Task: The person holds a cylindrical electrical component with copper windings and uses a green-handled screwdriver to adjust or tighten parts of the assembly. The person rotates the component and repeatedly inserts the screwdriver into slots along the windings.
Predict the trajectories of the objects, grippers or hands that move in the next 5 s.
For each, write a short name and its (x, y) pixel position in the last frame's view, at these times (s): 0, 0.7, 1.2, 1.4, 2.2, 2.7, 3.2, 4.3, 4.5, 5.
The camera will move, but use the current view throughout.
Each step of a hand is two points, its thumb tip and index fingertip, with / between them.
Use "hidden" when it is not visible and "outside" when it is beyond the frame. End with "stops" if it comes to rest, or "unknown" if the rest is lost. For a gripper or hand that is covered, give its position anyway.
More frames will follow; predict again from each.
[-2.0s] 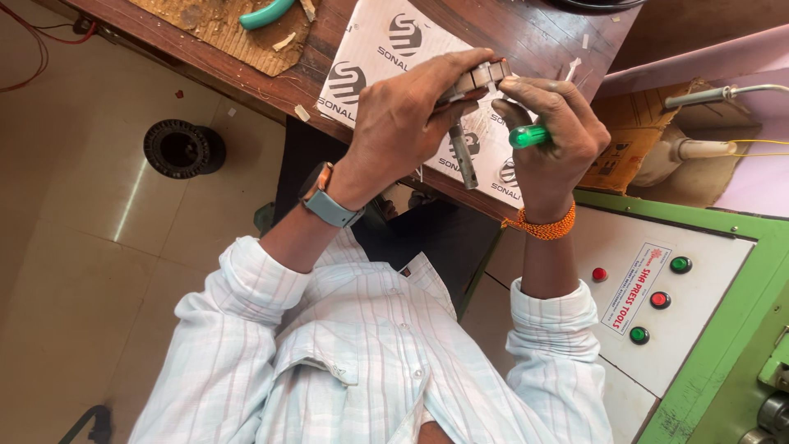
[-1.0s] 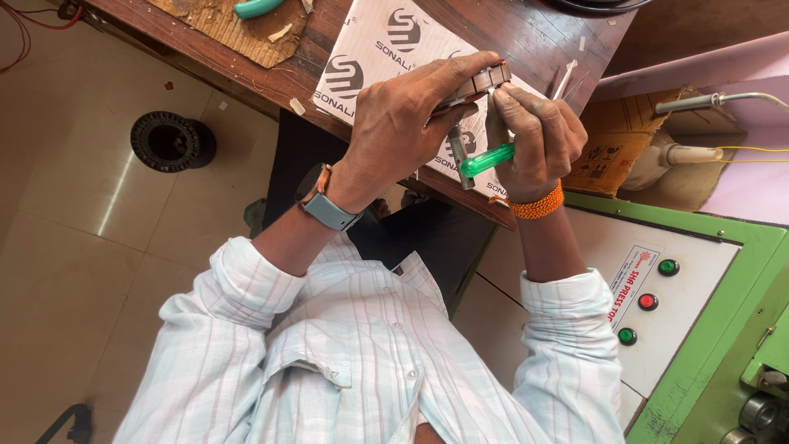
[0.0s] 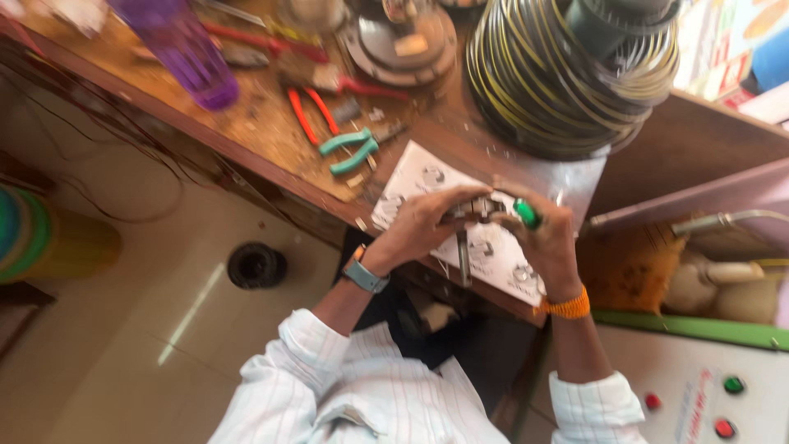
motor stator with copper windings and shaft: (473, 211) (469, 207) (467, 207) (460, 214) (451, 215) (450, 211) (454, 212) stops
green-handled screwdriver: (525, 213) (514, 218) (515, 220) (503, 224) (496, 239) (494, 237) (506, 234) (547, 252) (543, 240) (538, 227)
left hand: (473, 225)/(487, 188) (477, 217)/(472, 192) (475, 212)/(474, 195) (463, 213)/(463, 195) (449, 220)/(440, 194) (447, 218)/(440, 194) (431, 220)/(446, 196) (466, 229)/(465, 197) stops
right hand: (487, 217)/(498, 185) (482, 216)/(488, 187) (480, 218)/(489, 189) (474, 215)/(483, 195) (465, 228)/(479, 203) (461, 221)/(478, 199) (473, 225)/(484, 198) (546, 262)/(555, 237) (536, 241)/(555, 219) (533, 233)/(549, 212)

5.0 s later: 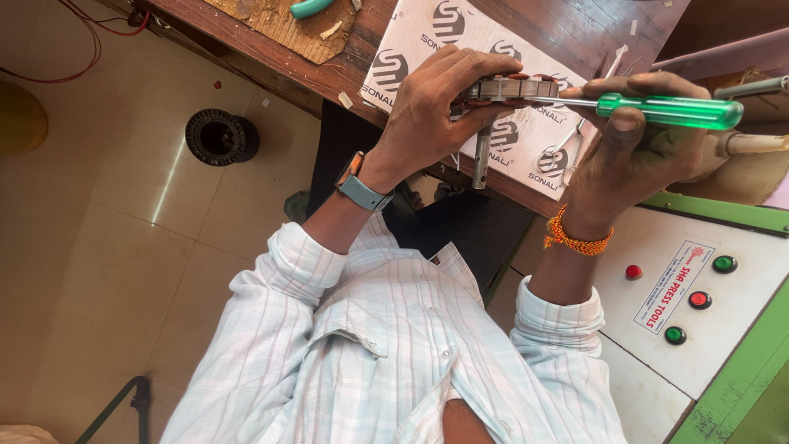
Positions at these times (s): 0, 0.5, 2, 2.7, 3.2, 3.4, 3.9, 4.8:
motor stator with copper windings and shaft: (502, 90) (502, 86) (506, 87) (509, 92) (511, 82) (509, 79) stops
green-handled screwdriver: (631, 107) (618, 99) (622, 89) (625, 102) (622, 105) (609, 113) (605, 122) (553, 147)
left hand: (509, 113)/(513, 64) (514, 109)/(526, 55) (510, 111)/(527, 54) (515, 123)/(510, 7) (515, 111)/outside (514, 108)/outside (514, 109)/outside (514, 105)/outside
right hand: (630, 118)/(647, 80) (600, 108)/(636, 69) (602, 92)/(626, 65) (619, 113)/(632, 80) (616, 115)/(633, 85) (601, 126)/(619, 96) (589, 131)/(614, 106) (550, 158)/(557, 147)

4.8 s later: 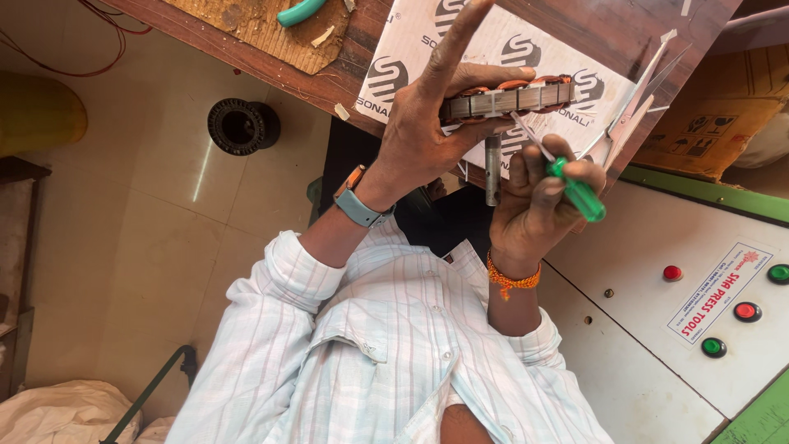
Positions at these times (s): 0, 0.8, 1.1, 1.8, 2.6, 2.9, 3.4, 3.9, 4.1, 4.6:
motor stator with copper windings and shaft: (505, 101) (512, 118) (513, 119) (525, 123) (528, 106) (527, 109) (525, 105) (519, 110) (514, 105) (527, 100)
green-handled screwdriver: (560, 170) (622, 167) (632, 169) (626, 172) (661, 184) (695, 170) (688, 204) (594, 143) (594, 136) (610, 136)
left hand: (513, 128)/(471, 12) (506, 148)/(496, 18) (504, 150)/(506, 35) (524, 155)/(530, 46) (529, 127)/(529, 85) (527, 132)/(529, 88) (525, 127)/(527, 82) (548, 180)/(548, 101) (579, 360)/(580, 334) outside
right hand: (555, 183)/(565, 169) (619, 183)/(637, 176) (635, 185)/(643, 171) (628, 185)/(641, 166) (676, 195)/(668, 170) (697, 186)/(697, 163) (661, 186)/(685, 147) (534, 123)/(564, 77) (535, 113)/(567, 71) (548, 112)/(585, 66)

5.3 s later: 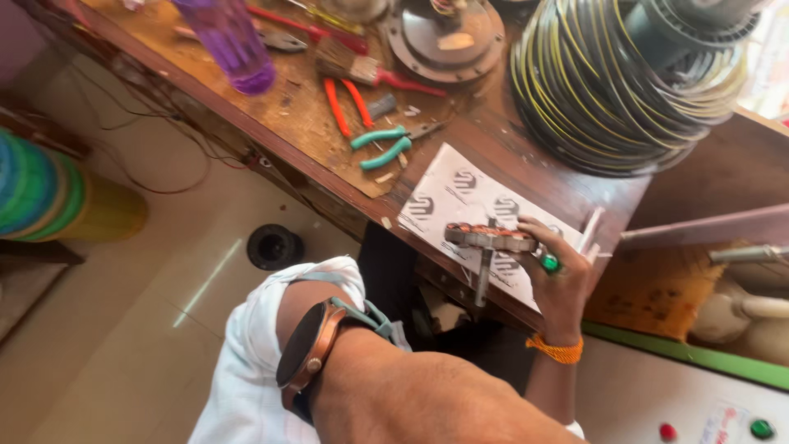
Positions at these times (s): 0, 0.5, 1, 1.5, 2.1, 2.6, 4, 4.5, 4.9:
green-handled screwdriver: (549, 263) (555, 257) (539, 254) (534, 252) (530, 254) (529, 252) (525, 270) (527, 266) (528, 261)
left hand: outside (476, 429)/outside (468, 261)/(481, 220) (474, 246)/(482, 215) (483, 227)/(487, 217) (488, 235)/(489, 226) (464, 267)/(465, 238) (465, 265)/(469, 232) (468, 248)/(468, 212)
right hand: (513, 247)/(522, 220) (516, 248)/(527, 219) (496, 235)/(515, 215) (492, 236)/(510, 216) (494, 233)/(511, 215) (492, 235)/(510, 215) (488, 248)/(504, 237) (486, 249)/(505, 234) (486, 246)/(504, 230)

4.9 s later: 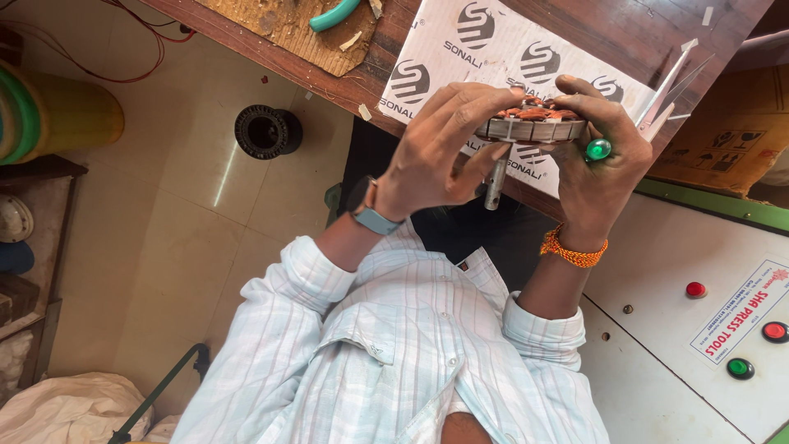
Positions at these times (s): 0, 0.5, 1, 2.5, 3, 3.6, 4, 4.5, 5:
motor stator with copper windings and shaft: (524, 126) (526, 118) (517, 111) (521, 114) (520, 114) (517, 103) (519, 92) (519, 97) (513, 96)
green-handled screwdriver: (598, 150) (597, 146) (585, 146) (598, 154) (600, 154) (724, 223) (736, 214) (649, 143) (655, 150)
left hand: (507, 147)/(510, 93) (510, 135)/(506, 93) (502, 115)/(497, 83) (500, 139)/(510, 113) (502, 140)/(508, 110) (499, 125)/(501, 85) (503, 117)/(501, 67) (503, 120)/(505, 71) (504, 122)/(509, 72)
right hand: (533, 131)/(564, 101) (544, 120)/(569, 96) (524, 124)/(556, 91) (544, 126)/(569, 110) (536, 124)/(572, 109) outside/(738, 210) (732, 229)/(762, 186) (636, 159)/(683, 97) (639, 158)/(711, 109)

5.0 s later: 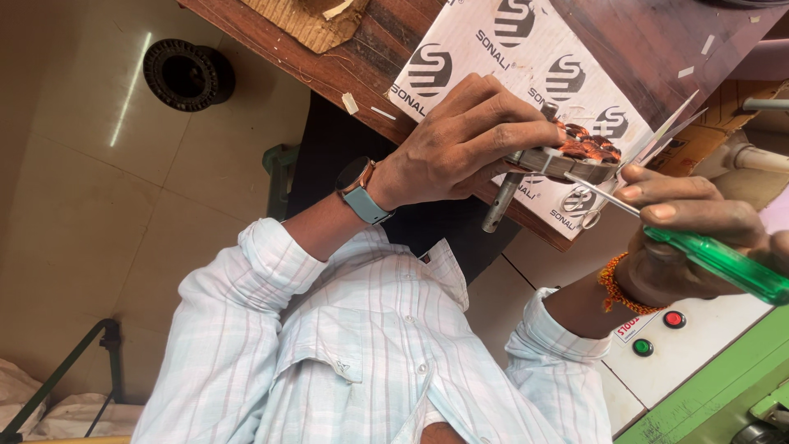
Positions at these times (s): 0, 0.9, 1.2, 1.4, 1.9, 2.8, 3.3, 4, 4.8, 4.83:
motor stator with copper windings and shaft: (551, 154) (550, 154) (550, 156) (552, 153) (551, 153) (558, 150) (554, 151) (553, 156) (562, 131) (561, 134)
green-handled screwdriver: (678, 239) (651, 245) (651, 241) (673, 239) (654, 245) (657, 242) (655, 231) (618, 256) (699, 290) (695, 287)
left hand: (529, 172)/(560, 135) (524, 173)/(552, 138) (524, 173)/(556, 140) (524, 171)/(557, 133) (524, 174)/(554, 134) (525, 164)/(555, 126) (522, 169)/(551, 131) (525, 173)/(554, 138) (537, 153)/(565, 104) (537, 157)/(567, 109)
right hand: (658, 240)/(746, 221) (642, 269)/(674, 228) (674, 269)/(671, 239) (702, 273)/(691, 237) (647, 266)/(659, 241) (653, 266)/(662, 232) (687, 264)/(672, 236) (605, 263)/(637, 242) (713, 321)/(693, 256) (709, 315)/(693, 254)

